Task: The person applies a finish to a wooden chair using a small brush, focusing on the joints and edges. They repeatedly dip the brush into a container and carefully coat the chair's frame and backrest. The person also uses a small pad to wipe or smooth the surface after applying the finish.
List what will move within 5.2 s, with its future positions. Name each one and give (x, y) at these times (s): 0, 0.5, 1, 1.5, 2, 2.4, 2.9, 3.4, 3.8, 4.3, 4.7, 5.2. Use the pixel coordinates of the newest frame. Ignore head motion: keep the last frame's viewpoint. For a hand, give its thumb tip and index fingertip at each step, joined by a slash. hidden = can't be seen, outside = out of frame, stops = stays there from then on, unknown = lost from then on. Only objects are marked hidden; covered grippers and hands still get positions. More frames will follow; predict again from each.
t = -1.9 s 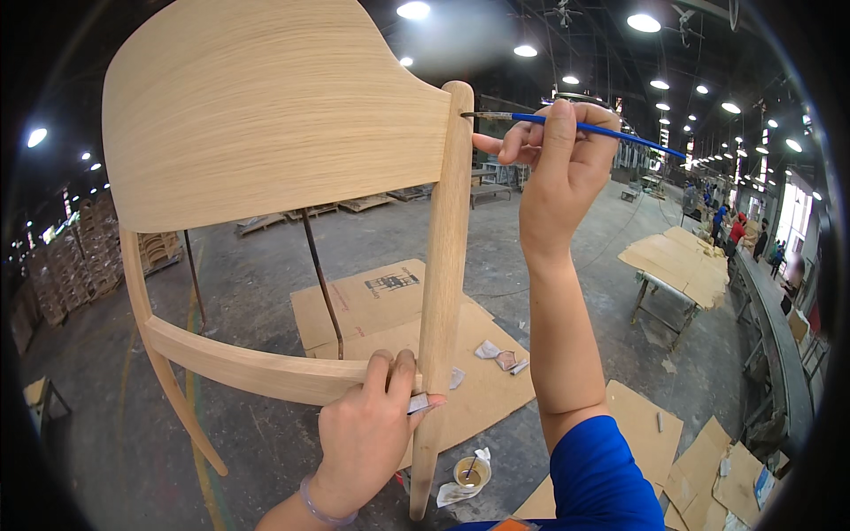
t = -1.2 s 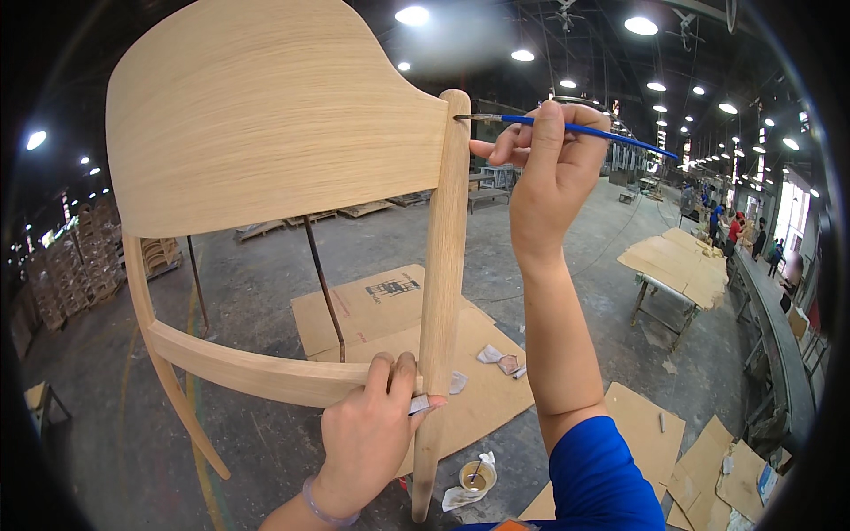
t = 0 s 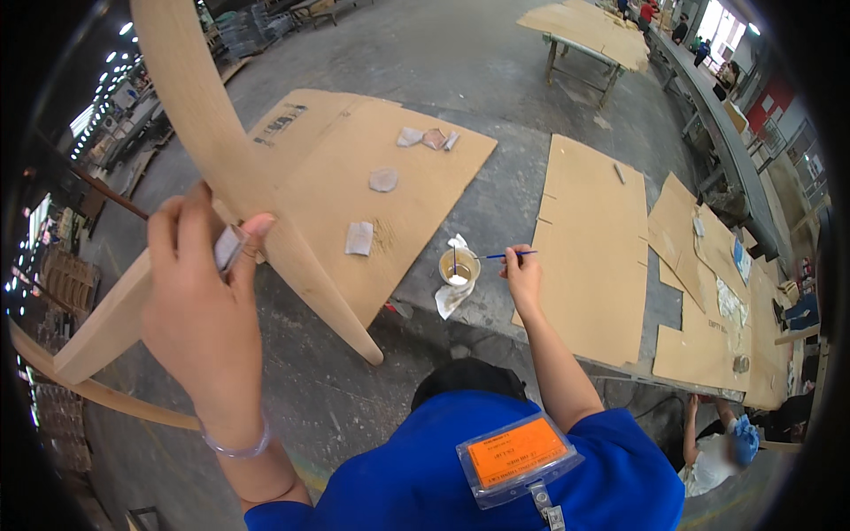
thin blue paintbrush: (505, 255) (473, 260) (468, 204) hidden hidden hidden hidden outside (515, 185) (497, 282) (497, 298) hidden
light wooden chair back frame: (219, 153) (237, 146) (224, 96) hidden hidden hidden hidden hidden (195, 219) (176, 226) hidden hidden
small folded gray sanding pad: (227, 248) (231, 223) (256, 200) (280, 210) (275, 214) (272, 212) (268, 204) (240, 219) (160, 257) (135, 257) (194, 235) (216, 204)
left hand: (264, 220)/(207, 185) (272, 190)/(214, 159) (284, 175)/(229, 143) (302, 198)/(237, 167) (302, 199)/(233, 175) (298, 198)/(228, 175) (292, 192)/(224, 175) (258, 196)/(203, 192) (186, 219)/(144, 207) (160, 216)/(119, 211) (218, 210)/(176, 207) (245, 181)/(190, 175)
right hand: (508, 247)/(504, 252) (469, 259)/(472, 261) (477, 193)/(471, 202) unknown

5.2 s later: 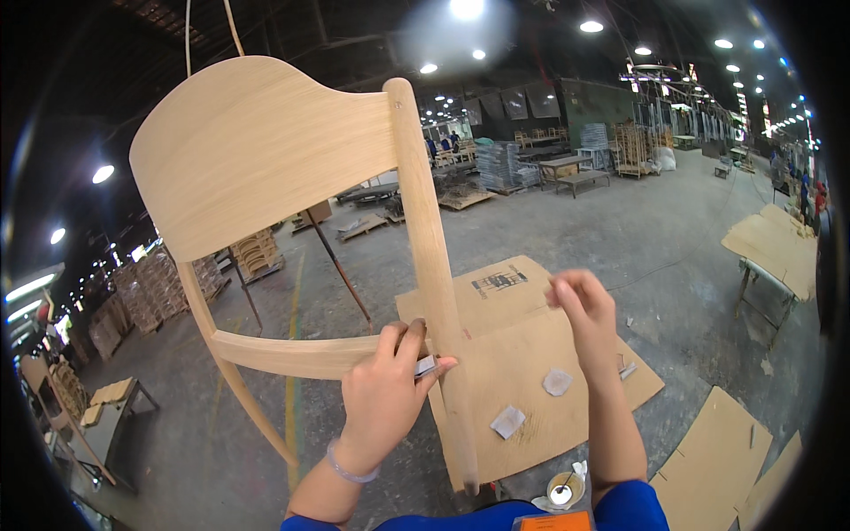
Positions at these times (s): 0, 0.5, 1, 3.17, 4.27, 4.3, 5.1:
light wooden chair back frame: (279, 192) (279, 196) (379, 194) (366, 309) (283, 200) (283, 200) (277, 196)
small folded gray sanding pad: (425, 365) (431, 360) (393, 360) hidden (427, 349) (426, 350) (419, 348)
left hand: (454, 366)/(418, 330) (453, 361)/(419, 327) (423, 355)/(392, 327) (368, 317)/(342, 299) (440, 337)/(407, 311) stops
right hand: (560, 287)/(555, 288) (418, 89)/(427, 70) (479, 146)/(476, 148) (545, 279)/(547, 284) (375, 118)/(380, 106) (375, 117)/(379, 106) (414, 75)/(417, 84)

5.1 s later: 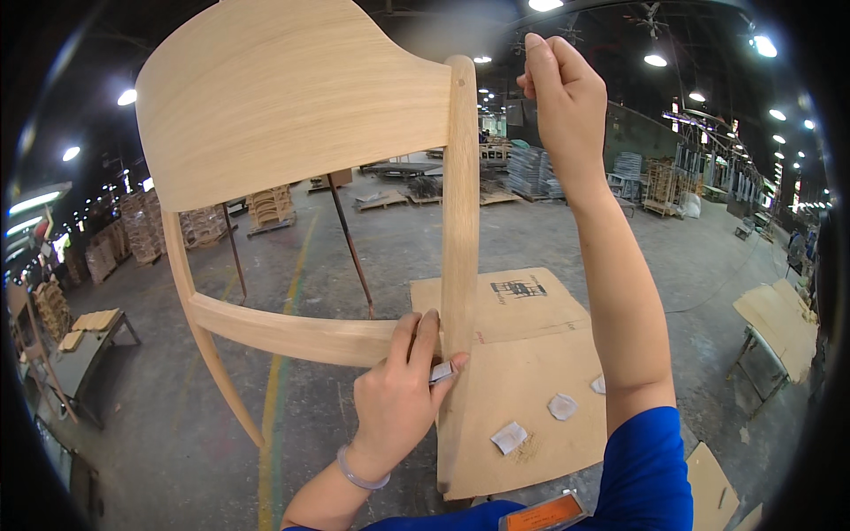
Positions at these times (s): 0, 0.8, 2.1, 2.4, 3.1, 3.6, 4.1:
light wooden chair back frame: (305, 153) (307, 149) (284, 155) (290, 154) (278, 178) stops
small folded gray sanding pad: (441, 372) (449, 367) (488, 132) (468, 105) (406, 111) (400, 131) (400, 132)
left hand: (464, 357)/(431, 320) (468, 355)/(434, 316) (448, 267)/(423, 221) (458, 258)/(428, 216) (424, 284)/(391, 261) (417, 292)/(388, 275) (415, 294)/(385, 279)
right hand: (516, 51)/(513, 62) (516, 98)/(514, 73) (488, 144)/(483, 125) (483, 110)/(477, 94) (435, 119)/(415, 109) (434, 133)/(410, 127) (432, 136)/(406, 127)

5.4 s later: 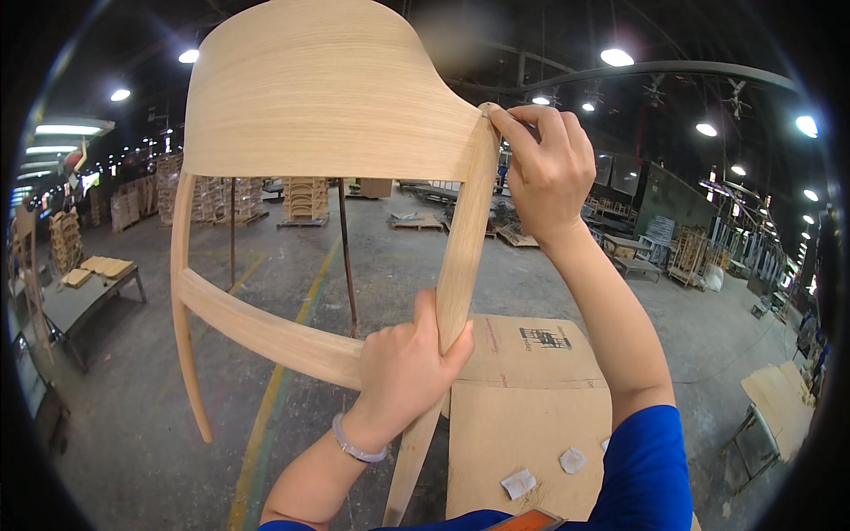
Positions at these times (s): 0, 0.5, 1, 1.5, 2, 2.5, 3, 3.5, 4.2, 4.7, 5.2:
light wooden chair back frame: (332, 154) (332, 151) (327, 152) (324, 150) (322, 145) (323, 147) (305, 145) (292, 143) (292, 142) (290, 138) (287, 135)
small folded gray sanding pad: (486, 113) (489, 120) (482, 121) (482, 131) (487, 127) (482, 125) (477, 105) (448, 107) (443, 90) (438, 90) (432, 87)
left hand: (464, 328)/(432, 303) (462, 329)/(431, 303) (461, 323)/(429, 302) (458, 320)/(426, 301) (460, 319)/(431, 299) (457, 317)/(429, 298) (435, 308)/(404, 282) (426, 297)/(394, 280) (424, 295)/(392, 275) (420, 291)/(389, 281) (418, 290)/(388, 278)
right hand: (521, 142)/(500, 119) (519, 143)/(497, 121) (523, 156)/(492, 124) (514, 154)/(483, 121) (515, 145)/(486, 113) (512, 146)/(495, 122) (477, 107)/(483, 108) (449, 104)/(460, 104) (437, 93)/(456, 94) (436, 90)/(453, 91) (428, 85)/(449, 85)

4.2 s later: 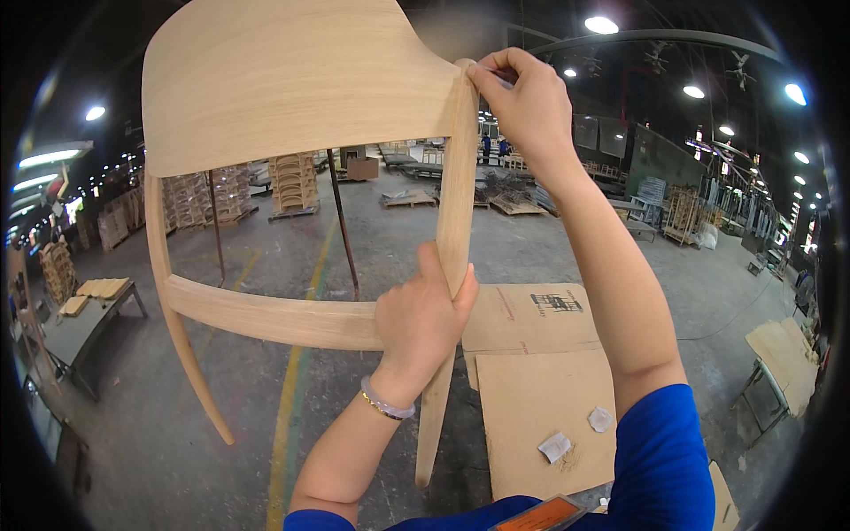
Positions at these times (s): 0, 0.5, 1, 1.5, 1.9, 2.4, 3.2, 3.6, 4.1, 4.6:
light wooden chair back frame: (303, 129) (299, 125) (290, 124) (279, 125) (273, 123) (266, 123) (250, 120) (243, 119) (411, 269) (411, 269)
small folded gray sanding pad: (474, 69) (469, 70) (464, 67) (463, 69) (459, 53) (455, 65) (450, 108) (477, 295) (485, 439) (508, 468)
left hand: (469, 272)/(434, 255) (468, 268)/(434, 261) (467, 268)/(433, 258) (462, 267)/(431, 262) (459, 265)/(426, 259) (453, 264)/(419, 256) (432, 261)/(397, 246) (416, 257)/(380, 242) (434, 366)/(417, 342) (513, 474)/(509, 473)
right hand: (471, 73)/(484, 73) (469, 70)/(483, 71) (462, 65)/(479, 64) (456, 63)/(473, 66) (454, 64)/(468, 64) (447, 60)/(459, 63) (450, 106)/(438, 91) (429, 192)/(424, 176) (475, 422)/(480, 418) (522, 468)/(519, 468)

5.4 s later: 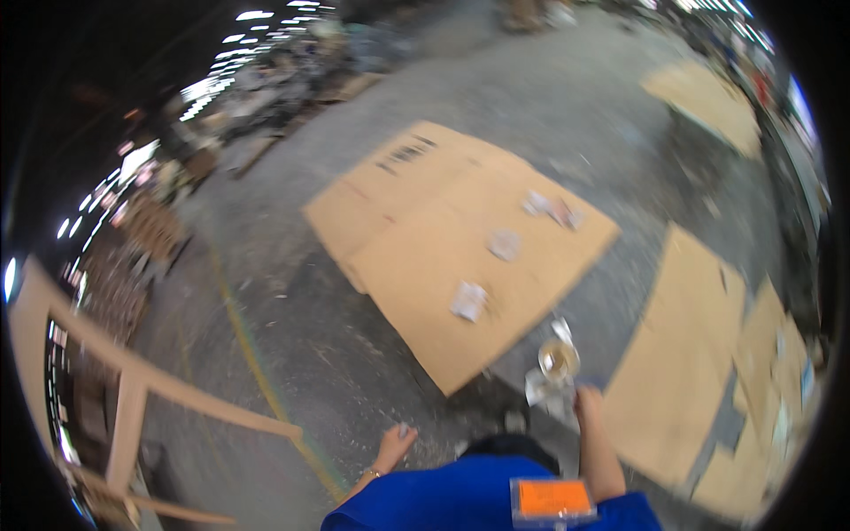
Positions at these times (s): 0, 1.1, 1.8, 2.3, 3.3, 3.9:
thin blue paintbrush: (584, 386) (585, 385) (582, 362) (578, 338) (600, 349) (568, 392)
small folded gray sanding pad: (402, 430) (414, 460) (408, 467) (403, 472) (401, 452) (406, 476)
left hand: (414, 431)/(409, 435) (423, 465)/(416, 468) (418, 465)/(414, 471) (411, 471)/(409, 477) (409, 454)/(402, 458) (413, 480)/(408, 482)
right hand: (577, 387)/(575, 393) (592, 377)/(589, 381) (613, 333)/(615, 341) (570, 341)/(573, 345) (602, 346)/(596, 355) (573, 388)/(569, 390)

